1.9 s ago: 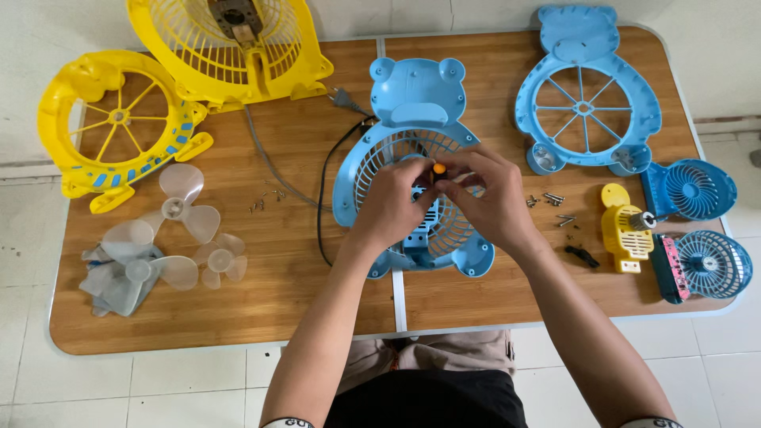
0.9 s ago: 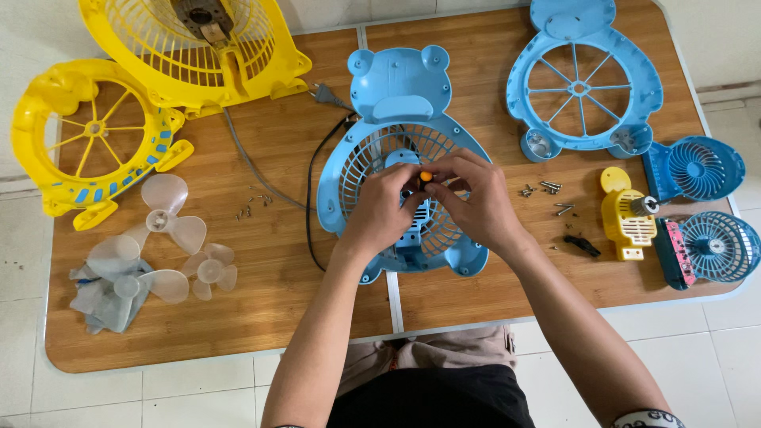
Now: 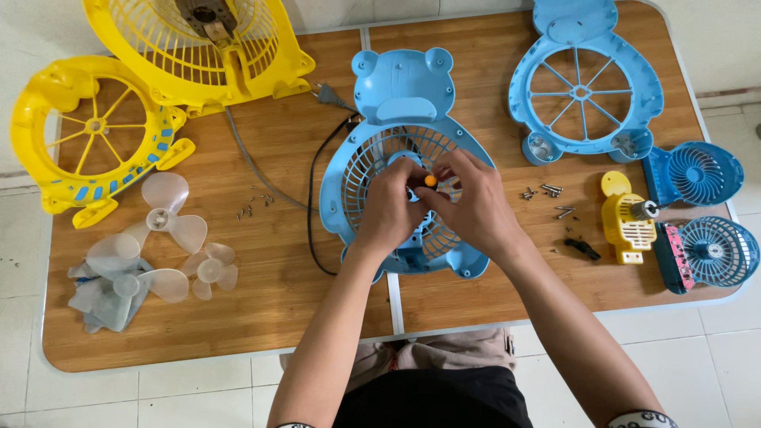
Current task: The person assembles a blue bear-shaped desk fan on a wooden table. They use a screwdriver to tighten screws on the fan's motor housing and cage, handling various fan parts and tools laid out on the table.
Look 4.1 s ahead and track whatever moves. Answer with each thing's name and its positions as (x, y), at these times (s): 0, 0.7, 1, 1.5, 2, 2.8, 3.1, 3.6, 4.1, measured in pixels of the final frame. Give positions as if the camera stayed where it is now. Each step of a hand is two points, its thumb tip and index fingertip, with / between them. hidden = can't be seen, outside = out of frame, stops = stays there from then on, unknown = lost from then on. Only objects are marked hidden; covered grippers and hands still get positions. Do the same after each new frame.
left hand: (432, 191)/(424, 174) (431, 195)/(426, 176) (431, 193)/(431, 175) (431, 196)/(429, 178) (435, 197)/(435, 154) (434, 196)/(432, 181) (441, 207)/(437, 185) (436, 193)/(424, 183) (435, 203)/(442, 185)
right hand: (422, 193)/(436, 172) (425, 193)/(437, 179) (440, 193)/(428, 170) (429, 195)/(435, 179) (433, 199)/(423, 178) (436, 196)/(427, 174) (441, 195)/(430, 178) (424, 193)/(444, 183) (435, 201)/(442, 187)

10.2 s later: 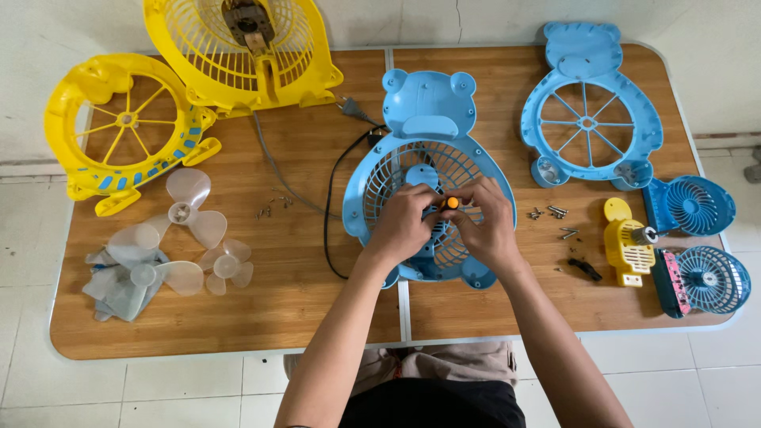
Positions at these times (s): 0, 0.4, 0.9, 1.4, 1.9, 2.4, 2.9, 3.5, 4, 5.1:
left hand: (446, 212)/(445, 202) (446, 212)/(446, 201) (448, 215)/(448, 202) (449, 214)/(448, 200) (461, 218)/(447, 207) (451, 214)/(447, 203) (452, 217)/(445, 205) (447, 216)/(448, 203) stops

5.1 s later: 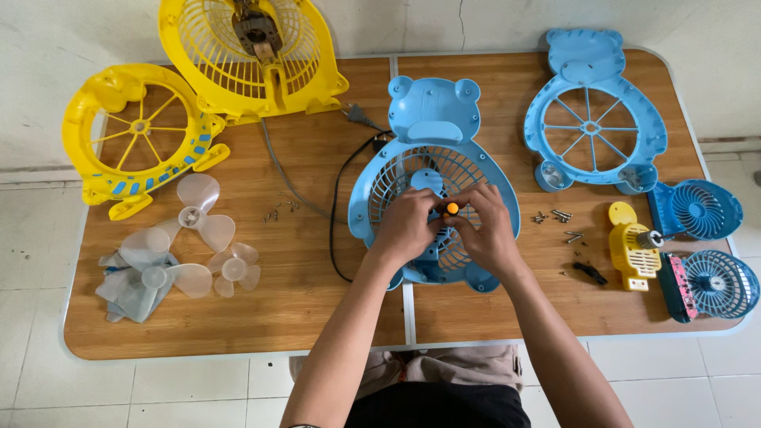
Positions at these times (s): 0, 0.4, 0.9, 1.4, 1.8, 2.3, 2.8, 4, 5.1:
black and orange screwdriver: (449, 209) (454, 210) (450, 208) (449, 207) (448, 205) (438, 194) (386, 187) (233, 235) (249, 219)
left hand: (446, 220)/(444, 207) (443, 218)/(445, 210) (444, 217)/(446, 210) (442, 216)/(445, 208) (446, 216)/(447, 208) (429, 208)/(434, 188) (366, 204)/(374, 180) (235, 237)/(233, 229) (251, 218)/(246, 208)
right hand: (448, 219)/(447, 204) (442, 220)/(463, 208) (450, 212)/(448, 198) (450, 213)/(452, 201) (445, 213)/(446, 195) (441, 199)/(438, 177) (392, 212)/(393, 169) (274, 212)/(271, 206) (275, 205)/(279, 199)

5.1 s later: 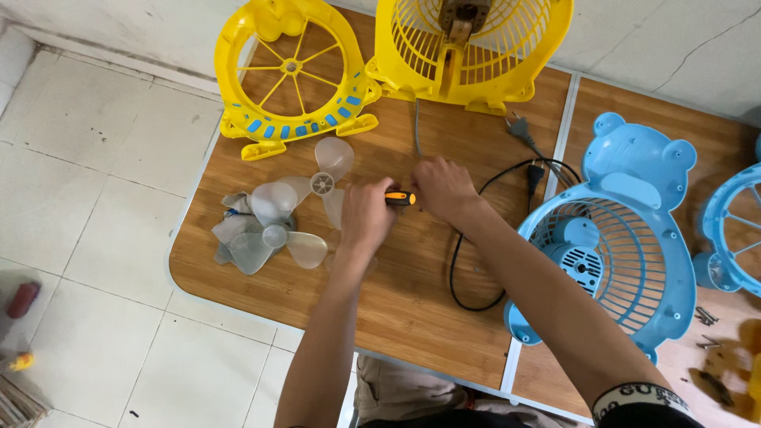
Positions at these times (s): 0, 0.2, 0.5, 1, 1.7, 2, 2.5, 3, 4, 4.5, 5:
black and orange screwdriver: (396, 199) (399, 193) (434, 197) (581, 220) (608, 219) (599, 225) (599, 229) (600, 225) (621, 208) stops
small metal screw: hidden (419, 174) (454, 177) (610, 213) hidden hidden hidden hidden hidden hidden hidden
left hand: (398, 198)/(398, 186) (408, 193)/(408, 178) (455, 184)/(460, 173) (616, 228)/(620, 217) (605, 227)/(605, 219) (583, 229)/(593, 222) (578, 227)/(589, 226) (585, 224)/(592, 221) (627, 218)/(627, 200) stops
right hand: (415, 190)/(419, 184) (417, 180)/(420, 175) (462, 181)/(463, 175) (612, 221)/(624, 210) (614, 252)/(600, 224) (608, 248)/(601, 242) (605, 248)/(599, 248) (619, 246)/(608, 239) (621, 249)/(606, 225) stops

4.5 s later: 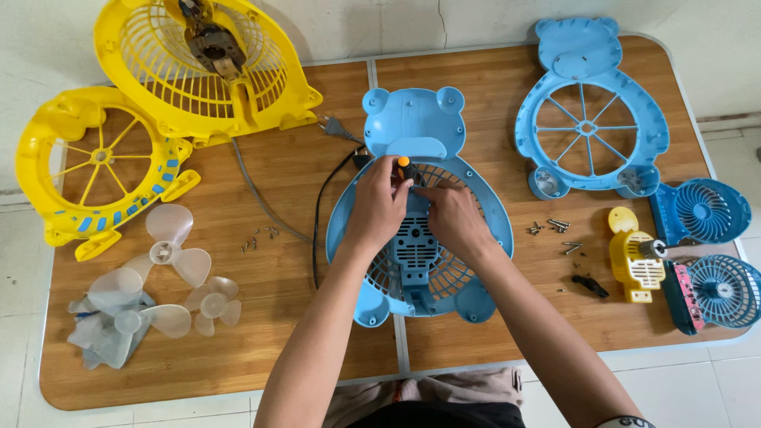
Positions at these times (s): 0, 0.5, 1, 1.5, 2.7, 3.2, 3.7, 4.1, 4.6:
black and orange screwdriver: (402, 172) (407, 174) (417, 178) (419, 173) (410, 179) (416, 178) (414, 175) (419, 174) (412, 178)
left hand: (411, 177)/(405, 160) (412, 179)/(407, 163) (414, 185)/(416, 167) (421, 184)/(420, 165) (409, 186)/(412, 176) (419, 183)/(410, 171) (403, 184)/(414, 162) (420, 190)/(408, 173) (416, 188)/(411, 170)
right hand: (438, 207)/(417, 189) (436, 205)/(414, 188) (430, 181)/(413, 160) (411, 178)/(427, 168) (420, 178)/(406, 165) (405, 184)/(430, 177) (420, 178)/(416, 167) (414, 176)/(436, 170) (419, 182)/(405, 165)

